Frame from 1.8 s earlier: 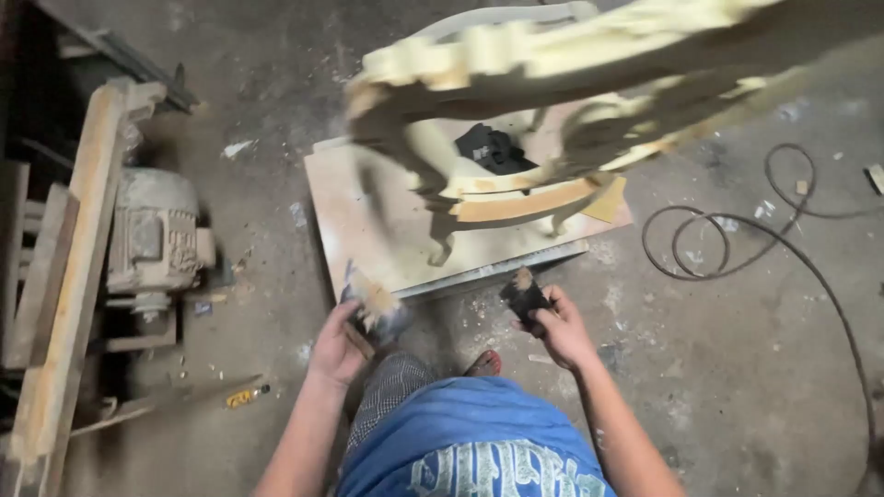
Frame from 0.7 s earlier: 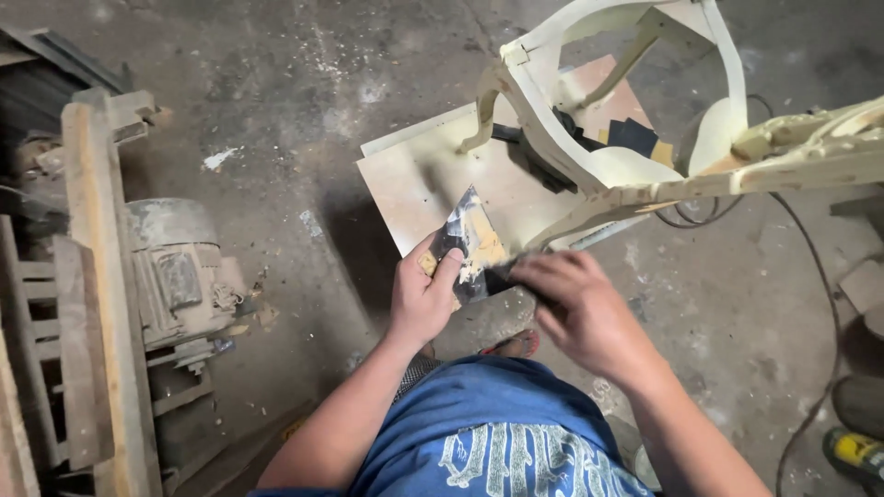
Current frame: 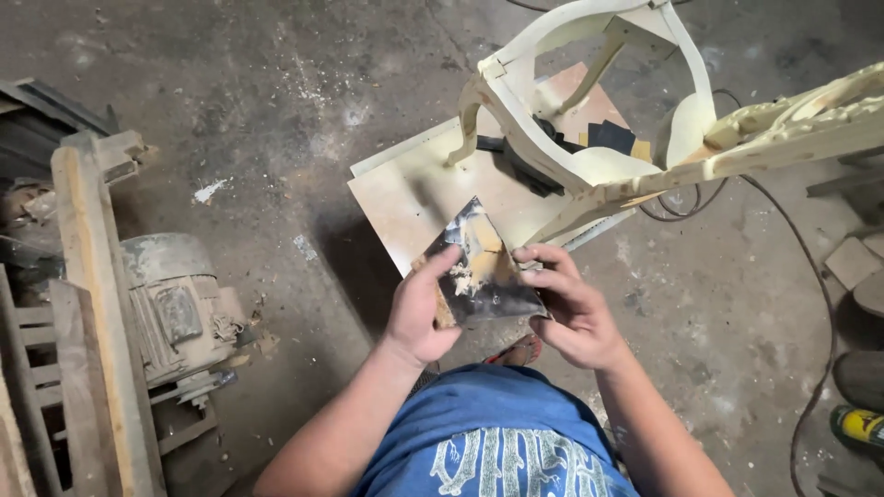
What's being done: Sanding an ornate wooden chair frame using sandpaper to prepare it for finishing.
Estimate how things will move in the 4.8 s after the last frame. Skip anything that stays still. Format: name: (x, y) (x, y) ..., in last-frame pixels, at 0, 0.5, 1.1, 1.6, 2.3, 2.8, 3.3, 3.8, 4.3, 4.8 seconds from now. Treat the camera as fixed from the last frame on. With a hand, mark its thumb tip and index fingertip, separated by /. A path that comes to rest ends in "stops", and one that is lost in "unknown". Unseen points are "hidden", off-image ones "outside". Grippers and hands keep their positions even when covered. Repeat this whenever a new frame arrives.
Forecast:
wide metal scraper loaded with putty: (477, 269) (455, 261) (442, 240) (482, 242) (544, 219) (536, 164) (522, 144) (522, 151) stops
small black putty scraper: (532, 276) (543, 243) (609, 302) (721, 308) (802, 196) (747, 61) outside outside outside outside
left hand: (467, 244)/(483, 235) (459, 251)/(458, 253) (435, 245)/(422, 208) (512, 185)/(486, 209) (568, 190)/(573, 152) (566, 129)/(557, 82) (548, 106)/(548, 56) (547, 117)/(550, 62) (549, 114)/(543, 61) (540, 115)/(541, 65)
right hand: (526, 316)/(520, 277) (560, 293)/(519, 259) (632, 306)/(619, 296) (753, 301)/(746, 261) (816, 185)/(824, 176) (789, 37)/(764, 1) outside outside outside outside

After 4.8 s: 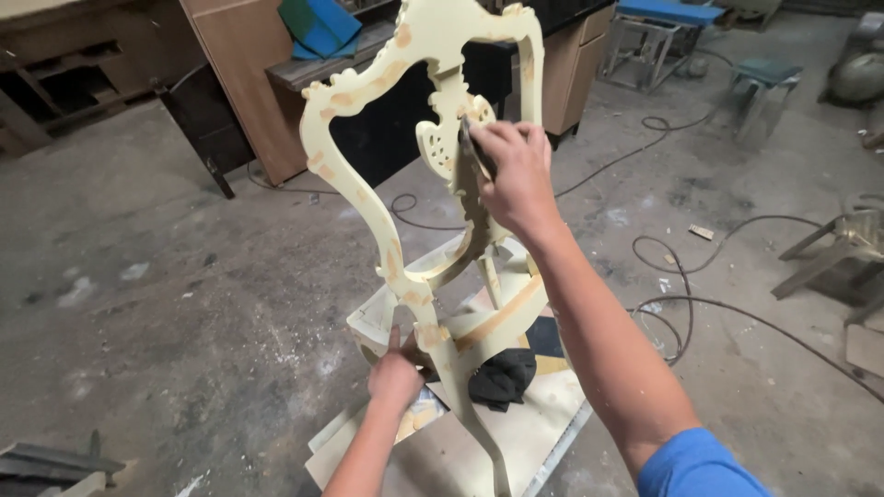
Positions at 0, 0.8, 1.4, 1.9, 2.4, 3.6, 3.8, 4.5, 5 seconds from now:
small black putty scraper: (478, 149) (480, 131) (489, 138) (536, 129) (489, 180) (493, 148) (489, 148) (498, 148) (499, 154)
left hand: (428, 374)/(417, 332) (403, 379)/(417, 327) (407, 375)/(418, 326) (407, 376)/(417, 326) (399, 378)/(416, 324) (424, 373)/(417, 330) (425, 371)/(417, 328) (407, 379)/(414, 330) (402, 382)/(415, 329)
right hand: (484, 176)/(473, 136) (481, 139)/(471, 110) (498, 153)/(474, 120) (550, 120)/(540, 92) (494, 169)/(474, 96) (490, 163)/(481, 139) (484, 161)/(476, 138) (517, 170)/(487, 128) (504, 160)/(489, 133)

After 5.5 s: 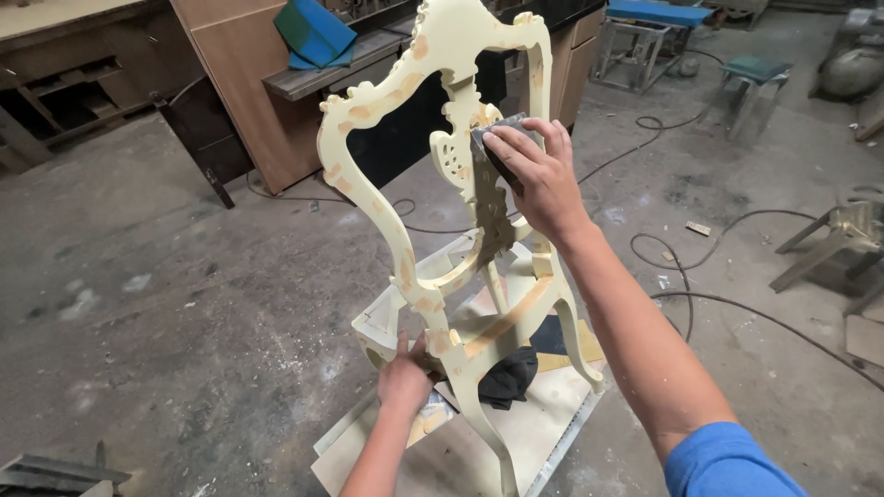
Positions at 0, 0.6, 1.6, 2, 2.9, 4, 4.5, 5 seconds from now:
small black putty scraper: (500, 148) (523, 151) (512, 100) (516, 58) (480, 92) (447, 105) (438, 105) (461, 95)
left hand: (435, 372)/(425, 331) (413, 382)/(424, 331) (423, 378)/(424, 329) (425, 377)/(425, 328) (432, 373)/(426, 326) stops
right hand: (511, 161)/(487, 136) (538, 164)/(512, 125) (526, 124)/(504, 74) (525, 76)/(496, 28) (491, 100)/(464, 70) (476, 134)/(432, 65) (473, 118)/(419, 82) (477, 114)/(441, 61)

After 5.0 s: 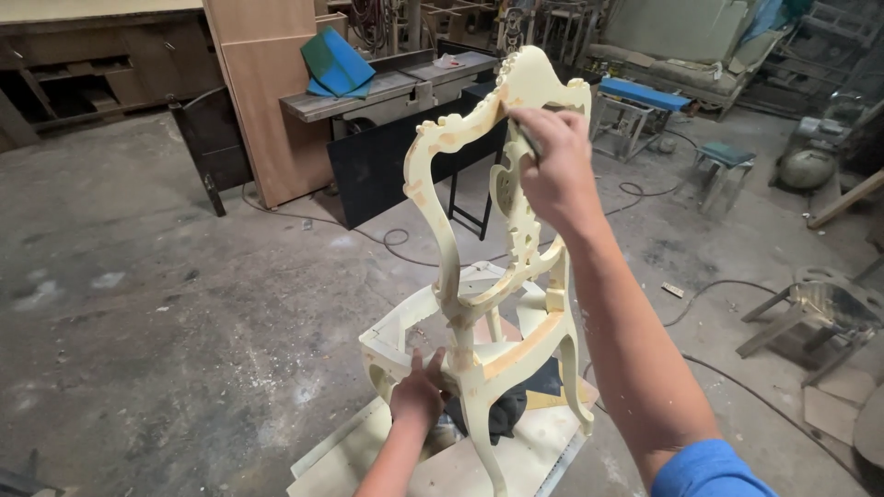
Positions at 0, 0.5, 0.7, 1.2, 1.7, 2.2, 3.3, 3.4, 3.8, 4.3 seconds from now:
small black putty scraper: (524, 137) (512, 144) (480, 143) (487, 152) (502, 152) (493, 161) (514, 202) (524, 244) (515, 237) (466, 178)
right hand: (534, 154)/(510, 106) (528, 172)/(501, 116) (493, 168)/(466, 130) (509, 178)/(479, 130) (524, 164)/(491, 124) (521, 186)/(479, 141) (524, 216)/(507, 193) (532, 252)/(524, 223) (502, 251)/(498, 225) (451, 221)/(435, 178)

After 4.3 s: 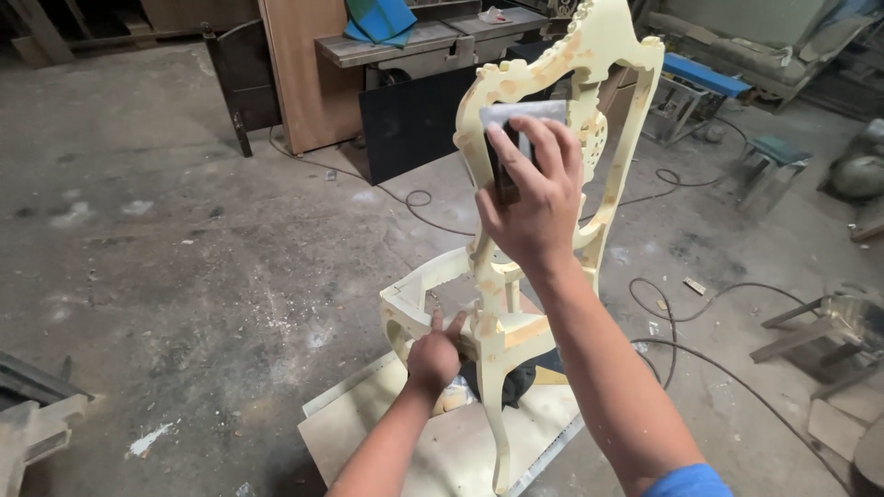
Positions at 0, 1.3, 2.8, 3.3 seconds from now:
small black putty scraper: (522, 135) (517, 136) (522, 111) (552, 190)
right hand: (498, 181)/(490, 130) (515, 185)/(488, 137) (517, 169)/(488, 110) (551, 239)/(532, 184)

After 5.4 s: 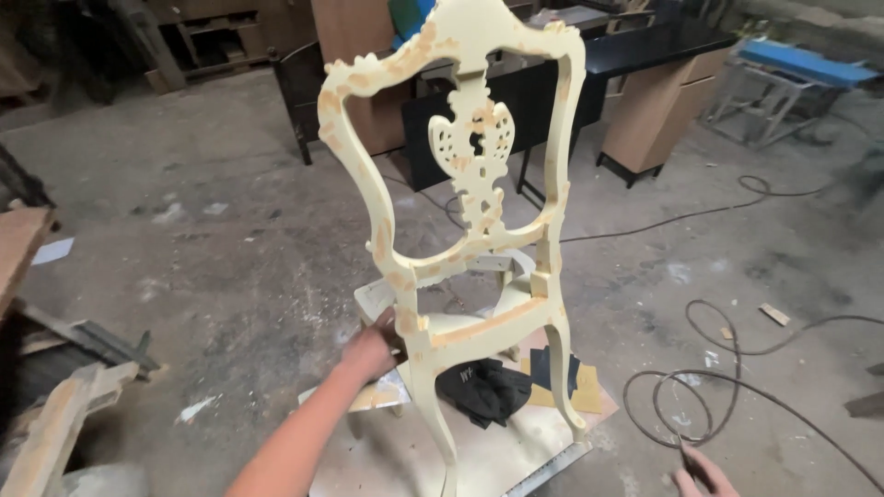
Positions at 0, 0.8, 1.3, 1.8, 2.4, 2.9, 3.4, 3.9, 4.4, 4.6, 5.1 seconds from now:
wide metal scraper loaded with putty: (380, 393) (376, 398) (378, 397) (377, 404) (367, 455) (363, 476) (342, 466) (342, 496) outside outside outside
small black putty scraper: (691, 465) (552, 208) (560, 348) (524, 384) (591, 458) outside outside outside outside outside outside
left hand: (399, 359)/(397, 309) (391, 366)/(403, 321) (389, 366)/(400, 326) (397, 369)/(397, 317) (416, 432)/(431, 381) (408, 463)/(447, 411) (381, 452)/(420, 399) (372, 428)/(373, 425) outside outside outside
right hand: (678, 472)/(681, 445) (543, 236)/(545, 199) (587, 343)/(562, 330) (541, 376)/(526, 360) (595, 458)/(579, 444) (603, 486)/(595, 466) (562, 474)/(550, 443) outside/(568, 493) outside outside outside

